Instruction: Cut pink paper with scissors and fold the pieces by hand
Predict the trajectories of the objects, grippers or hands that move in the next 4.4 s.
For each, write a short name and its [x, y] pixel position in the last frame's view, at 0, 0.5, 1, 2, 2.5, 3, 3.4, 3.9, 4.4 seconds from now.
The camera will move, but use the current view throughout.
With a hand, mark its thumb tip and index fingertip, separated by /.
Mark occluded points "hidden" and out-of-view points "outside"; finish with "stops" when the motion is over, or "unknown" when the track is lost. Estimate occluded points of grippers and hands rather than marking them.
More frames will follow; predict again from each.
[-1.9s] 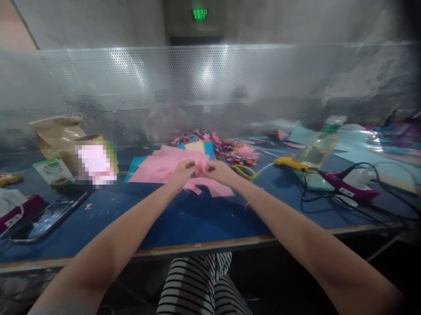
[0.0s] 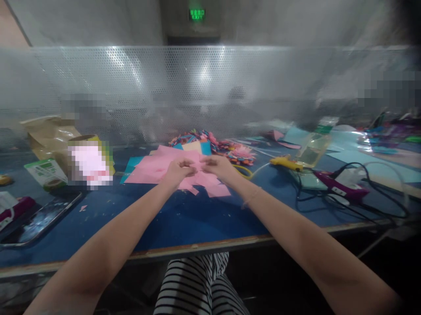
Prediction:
left hand: [198, 170]/[194, 164] [199, 173]/[197, 166] [199, 169]/[198, 169] [197, 169]/[197, 170] [196, 168]/[195, 170] [196, 170]/[200, 165] [200, 172]/[197, 172] [195, 169]/[194, 163] [197, 165]/[194, 158]

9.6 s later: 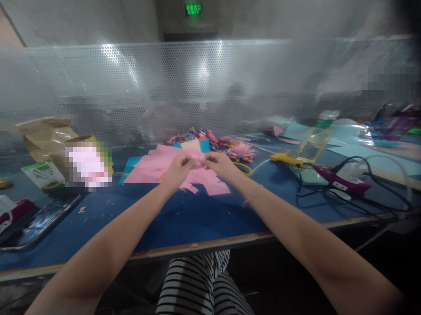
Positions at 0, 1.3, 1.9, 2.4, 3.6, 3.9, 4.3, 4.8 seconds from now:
left hand: [195, 160]/[193, 164] [199, 163]/[197, 166] [201, 167]/[200, 168] [201, 166]/[201, 168] [199, 163]/[200, 163] stops
right hand: [201, 161]/[205, 165] [200, 165]/[198, 159] [199, 169]/[197, 164] [201, 167]/[200, 165] [202, 160]/[203, 160] [203, 159]/[205, 161] [201, 161]/[200, 161] [202, 161]/[202, 158]

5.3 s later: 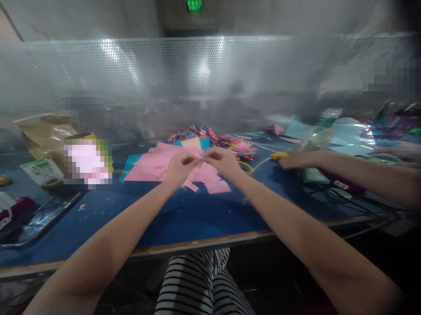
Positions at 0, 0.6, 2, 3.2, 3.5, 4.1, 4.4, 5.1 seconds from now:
right hand: [202, 158]/[203, 158] [203, 158]/[204, 160] [209, 159]/[200, 157] [204, 159]/[200, 158] [202, 160]/[201, 159] [202, 160]/[204, 152] [204, 157]/[206, 149] [201, 159]/[199, 158]

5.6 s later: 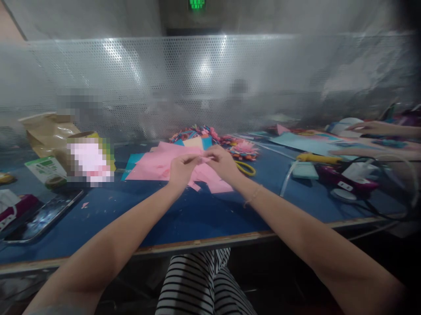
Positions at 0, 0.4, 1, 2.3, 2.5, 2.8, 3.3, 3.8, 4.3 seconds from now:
left hand: [200, 159]/[202, 157] [198, 158]/[199, 158] [201, 159]/[201, 157] [200, 160]/[196, 159] [200, 161]/[196, 158] [199, 163]/[196, 160] [198, 165]/[195, 163] [197, 166]/[194, 163] [199, 163]/[198, 163]

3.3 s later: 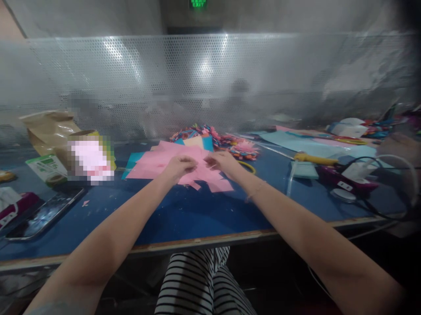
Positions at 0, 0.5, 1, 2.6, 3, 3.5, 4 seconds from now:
small pink paper piece: [201, 163] [200, 162] [202, 161] [201, 160] [201, 158] [193, 159] [193, 157]
scissors with yellow and orange handles: [241, 165] [241, 165] [241, 165] [241, 165] [241, 165] [227, 165] [226, 154]
left hand: [198, 164]/[195, 162] [198, 165]/[195, 162] [200, 162]/[199, 162] [199, 161]/[199, 164] [200, 155]/[200, 162] [197, 158]/[192, 160] [197, 158]/[191, 159]
right hand: [206, 155]/[205, 161] [204, 162]/[204, 164] [209, 161]/[207, 163] [202, 163]/[204, 163] [207, 159]/[204, 161] [229, 167]/[233, 164] [223, 156]/[225, 152]

